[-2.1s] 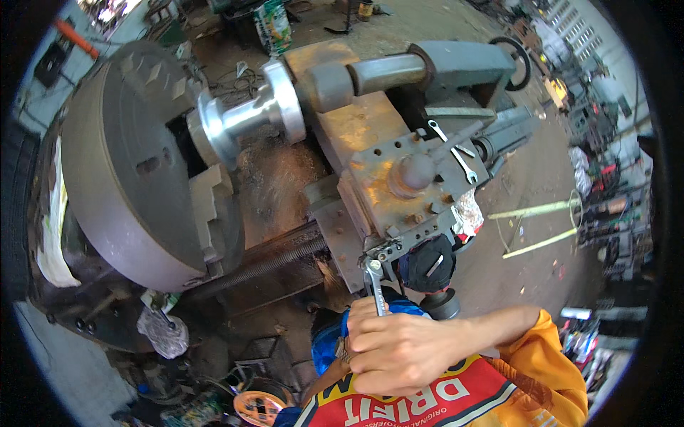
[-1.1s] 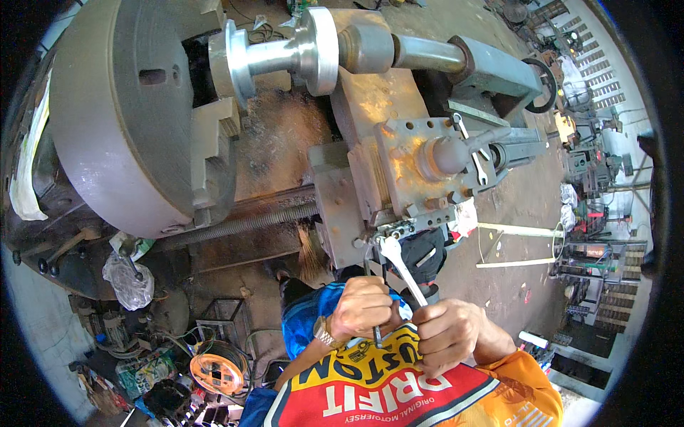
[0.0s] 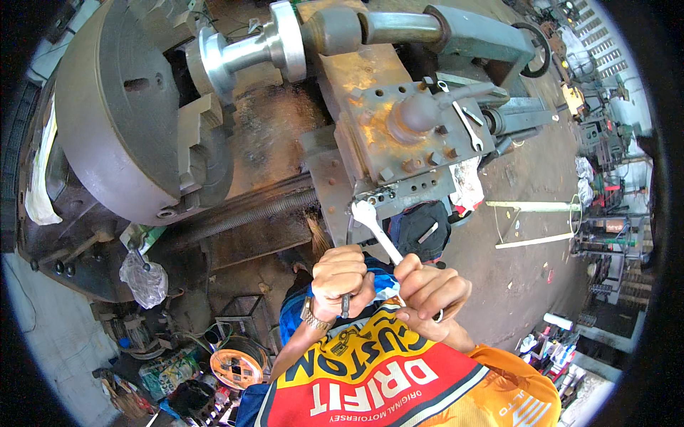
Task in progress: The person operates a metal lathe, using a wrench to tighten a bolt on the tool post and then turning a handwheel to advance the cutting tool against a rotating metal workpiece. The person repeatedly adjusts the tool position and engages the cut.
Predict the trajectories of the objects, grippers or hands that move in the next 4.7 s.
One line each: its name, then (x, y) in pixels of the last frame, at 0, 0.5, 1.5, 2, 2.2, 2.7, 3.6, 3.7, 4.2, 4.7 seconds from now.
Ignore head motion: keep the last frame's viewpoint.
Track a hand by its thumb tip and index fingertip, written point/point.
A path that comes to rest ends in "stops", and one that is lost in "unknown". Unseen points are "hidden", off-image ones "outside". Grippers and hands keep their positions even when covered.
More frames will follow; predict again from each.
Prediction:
silver combination wrench: (395, 256) (418, 224) (414, 255) (374, 308) (412, 266) (405, 236) (428, 237) (427, 238) (460, 237) (459, 210)
L-shaped hex key: (347, 272) (359, 270) (351, 255) (350, 253) (350, 257) (366, 265) (373, 270) (375, 271) (373, 281) (373, 283)
small hex-head bolt: (362, 208) (364, 210) (364, 210) (364, 210) (364, 210) (364, 210) (376, 206) (374, 207) (402, 214) (391, 220)
left hand: (374, 275)/(348, 290) (389, 283)/(366, 287) (376, 268)/(348, 281) (374, 269)/(344, 280) (373, 267)/(345, 280) (390, 281)/(367, 281) (393, 292)/(373, 287) (392, 294)/(374, 288) (385, 308)/(373, 297) (386, 318)/(368, 306)
right hand: (404, 310)/(426, 309) (465, 262)/(483, 249) (428, 231)/(437, 210) (368, 323)/(355, 317) (407, 287)/(404, 264) (410, 264)/(414, 237) (430, 259)/(436, 236) (422, 266)/(435, 237) (491, 221)/(486, 230) (531, 143)/(507, 160)

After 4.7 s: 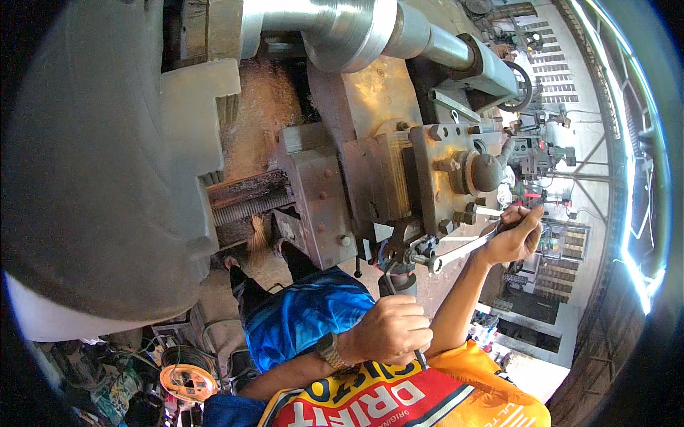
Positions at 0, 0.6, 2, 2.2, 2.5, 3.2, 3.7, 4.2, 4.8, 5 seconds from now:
silver combination wrench: (470, 247) (464, 224) (461, 233) (453, 236) (431, 234) (438, 231) (471, 234) (469, 279) (453, 180) (442, 183)
L-shaped hex key: (405, 318) (404, 320) (373, 311) (376, 311) (383, 306) (377, 286) (377, 292) (460, 253) (459, 219) (459, 208)
small hex-head bolt: (434, 264) (433, 258) (435, 240) (427, 242) (415, 243) (423, 254) (438, 266) stops
left hand: (424, 347)/(407, 341) (419, 341)/(409, 335) (386, 295)/(391, 244) (379, 289)/(381, 240) (385, 294)/(383, 245) (384, 286)/(384, 234) (394, 286)/(382, 240) (475, 237)/(480, 225) (430, 279)/(434, 255) (415, 298)/(417, 273)
right hand: (542, 209)/(519, 214) (515, 165)/(515, 156) (474, 240)/(480, 233) (469, 246)/(475, 238) (444, 242)/(456, 234) (448, 233)/(454, 225) (478, 237)/(478, 219) (468, 290)/(459, 284) (453, 197)/(453, 190) (442, 198)/(444, 191)

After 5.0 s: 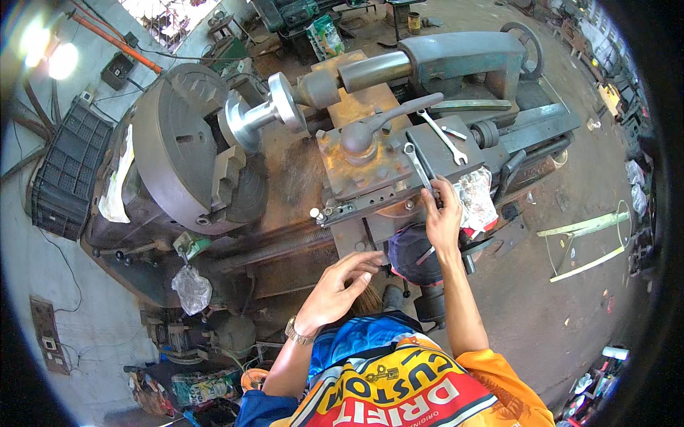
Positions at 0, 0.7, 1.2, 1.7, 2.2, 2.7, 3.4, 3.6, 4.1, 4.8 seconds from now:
silver combination wrench: (422, 175) (351, 278) (290, 221) (287, 205) (288, 205) (289, 205) (299, 249) (312, 257) (361, 229) (297, 238)
L-shaped hex key: (428, 190) (425, 159) stops
small hex-head bolt: (314, 212) (314, 212) (314, 212) (321, 210) (323, 208) (322, 206) (315, 213) (315, 213) (327, 205) (316, 209)
left hand: (371, 276)/(379, 255) (318, 294)/(329, 270) (268, 222)/(277, 236) (273, 202)/(275, 214) (277, 201)/(278, 215) (273, 198)/(269, 217) (284, 260)/(297, 277) (303, 270)/(318, 287) (369, 223)/(387, 227) (292, 260)/(298, 250)
right hand: (427, 189)/(433, 183) (351, 287)/(346, 265) (321, 230)/(330, 214) (321, 225)/(316, 211) (320, 218)/(311, 203) (312, 219)/(300, 207) (417, 230)/(407, 229) (436, 117)/(434, 115) (382, 93)/(403, 106) (382, 87)/(394, 95)

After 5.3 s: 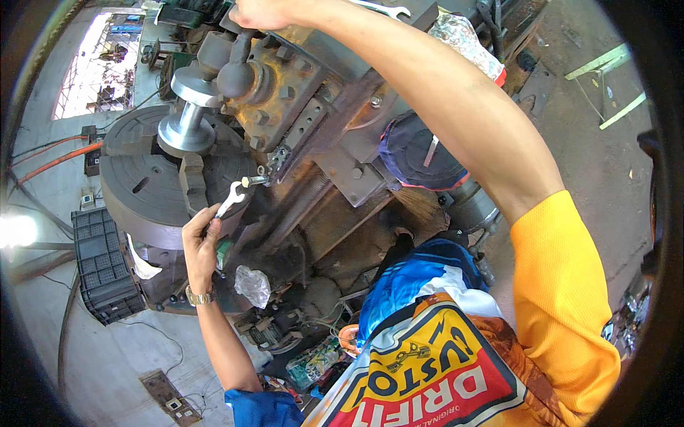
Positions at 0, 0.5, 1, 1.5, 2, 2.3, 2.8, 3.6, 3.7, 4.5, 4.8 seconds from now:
silver combination wrench: (226, 206) (210, 208) (190, 221) (212, 218) (220, 200) (228, 193) (238, 188) (279, 217) (282, 215) (285, 208) (249, 216)
left hand: (220, 218)/(220, 207) (210, 214)/(207, 201) (191, 230)/(186, 216) (211, 226)/(208, 212) (218, 207)/(221, 194) (223, 201)/(227, 189) (231, 196)/(235, 184) (286, 229)/(295, 222) (292, 225)/(300, 219) (287, 225)/(317, 211) (241, 223)/(246, 216)
right hand: (238, 12)/(259, 7) (230, 12)/(240, 9) (222, 16)/(229, 14) (221, 12)/(226, 11) (231, 10)/(259, 9) (236, 10)/(267, 9) (243, 10)/(275, 9) (247, 6)/(279, 6) (249, 6)/(280, 6) (257, 1)/(290, 2) (254, 2)/(288, 4)

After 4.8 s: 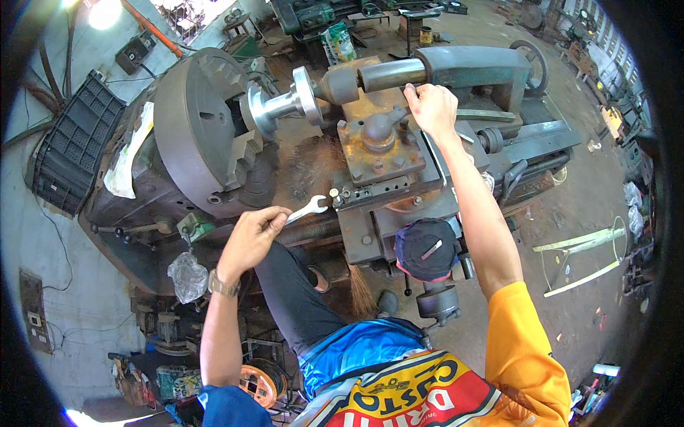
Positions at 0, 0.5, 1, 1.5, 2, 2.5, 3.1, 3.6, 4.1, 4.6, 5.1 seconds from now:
silver combination wrench: (294, 217) (294, 187) (301, 181) (302, 185) (298, 189) (307, 223) (350, 227) (372, 217) (337, 226) (299, 186) (303, 182)
left hand: (287, 217)/(286, 215) (285, 184)/(283, 187) (294, 175)/(288, 178) (298, 179)/(292, 179) (293, 182)/(288, 186) (301, 227)/(303, 244) (356, 231)/(368, 237) (378, 209)/(390, 212) (333, 232)/(343, 234) (292, 185)/(289, 188) (295, 178)/(288, 182)

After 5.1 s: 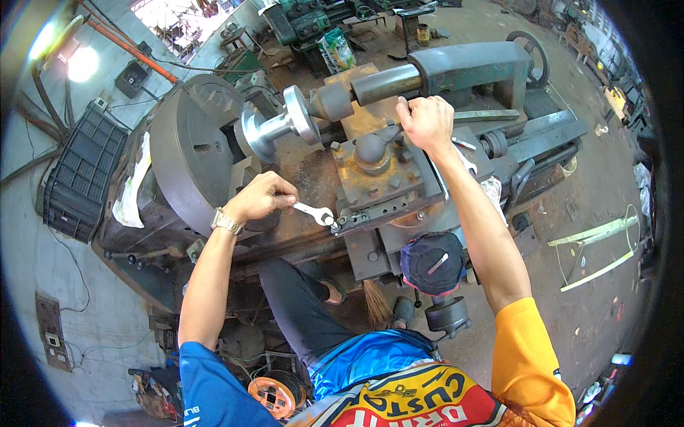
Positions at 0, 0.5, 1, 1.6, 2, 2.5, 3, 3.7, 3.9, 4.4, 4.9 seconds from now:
silver combination wrench: (301, 207) (305, 212) (303, 208) (304, 208) (302, 211) (302, 236) (355, 251) (377, 217) (402, 194) (291, 227) (301, 214)
left hand: (293, 203)/(287, 208) (297, 209)/(290, 213) (296, 206)/(287, 208) (299, 205)/(290, 207) (297, 206)/(290, 210) (294, 238)/(292, 254) (360, 248)/(372, 253) (393, 203)/(400, 205) (419, 193)/(427, 192) (283, 233)/(284, 245) (291, 212)/(287, 218)

